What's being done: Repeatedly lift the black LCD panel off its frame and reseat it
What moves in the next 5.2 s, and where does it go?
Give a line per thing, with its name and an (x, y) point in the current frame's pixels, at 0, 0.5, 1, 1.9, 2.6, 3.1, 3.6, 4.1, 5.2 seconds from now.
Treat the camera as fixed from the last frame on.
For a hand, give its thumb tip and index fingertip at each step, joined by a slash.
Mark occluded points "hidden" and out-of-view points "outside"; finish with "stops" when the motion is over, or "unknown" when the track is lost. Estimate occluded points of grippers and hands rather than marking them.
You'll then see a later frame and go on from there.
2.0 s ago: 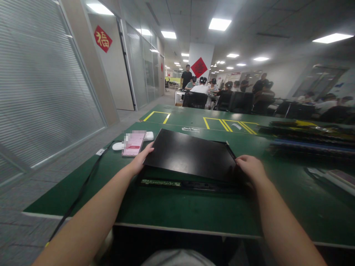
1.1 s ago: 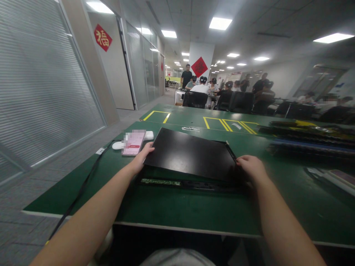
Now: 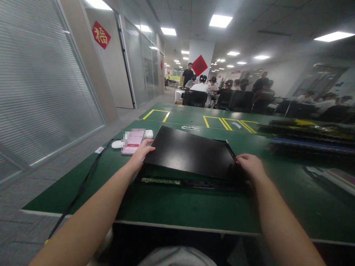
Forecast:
left hand: (155, 148)/(155, 141) (158, 151)/(154, 149) (158, 156)/(153, 154) (155, 157)/(153, 156) (155, 158)/(154, 156) (162, 171)/(165, 159) (157, 177)/(166, 162) (155, 177)/(166, 160) (155, 158)/(157, 152)
right hand: (239, 160)/(236, 160) (239, 160)/(236, 159) (239, 159)/(236, 159) (238, 158)/(237, 158) (239, 158)/(237, 159) (234, 159)/(231, 157) (227, 162)/(223, 159) (227, 162)/(223, 160) (236, 160)/(233, 157)

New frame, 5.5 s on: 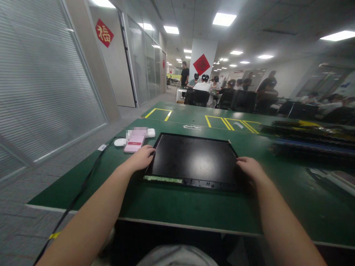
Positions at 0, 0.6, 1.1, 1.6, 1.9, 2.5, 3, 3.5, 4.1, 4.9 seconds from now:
left hand: (153, 155)/(157, 152) (151, 155)/(157, 151) (151, 155)/(157, 152) (158, 175)/(166, 153) (159, 174)/(168, 156) (159, 173)/(168, 160) (160, 167)/(165, 157) (154, 155)/(159, 150) (154, 154)/(159, 146) (159, 149)/(155, 140)

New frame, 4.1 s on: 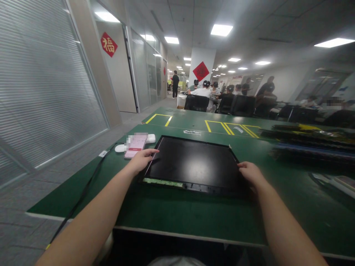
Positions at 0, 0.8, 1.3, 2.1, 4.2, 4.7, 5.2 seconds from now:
black LCD panel: (195, 161) (193, 158) (194, 159) (194, 158) hidden hidden (265, 154)
left hand: (154, 159)/(159, 152) (159, 155)/(155, 146) (161, 160)/(159, 148) (161, 157)/(160, 144) (154, 143)/(153, 155) (156, 161)/(160, 154) (156, 162)/(160, 157)

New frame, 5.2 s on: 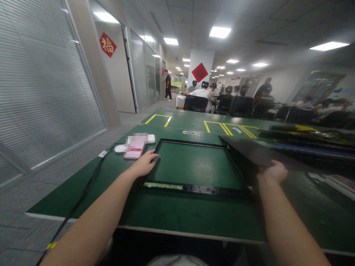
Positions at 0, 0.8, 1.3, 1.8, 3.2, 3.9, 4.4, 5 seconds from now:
black LCD panel: (263, 154) (258, 153) (254, 154) (253, 154) (253, 154) (248, 149) (244, 145) (218, 147)
left hand: (156, 162)/(160, 157) (151, 163)/(160, 156) (151, 164)/(159, 156) (151, 164)/(159, 157) (157, 165)/(161, 158) (159, 165)/(162, 158) (159, 164)/(162, 158) (156, 152)/(158, 148)
right hand: (268, 162)/(275, 161) (260, 165)/(266, 164) (257, 164)/(261, 162) stops

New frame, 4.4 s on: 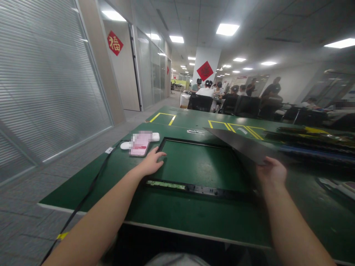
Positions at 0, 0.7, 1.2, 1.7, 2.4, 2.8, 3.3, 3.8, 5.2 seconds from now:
black LCD panel: (251, 146) (224, 147) (213, 153) (199, 153) (192, 153) (195, 156) (196, 157) stops
left hand: (163, 162)/(166, 156) (161, 150)/(162, 146) (164, 151)/(166, 146) (155, 146)/(159, 141) (155, 146)/(159, 139) (161, 150)/(163, 142) (162, 151)/(165, 144) (164, 153)/(166, 145) (163, 153)/(162, 147)

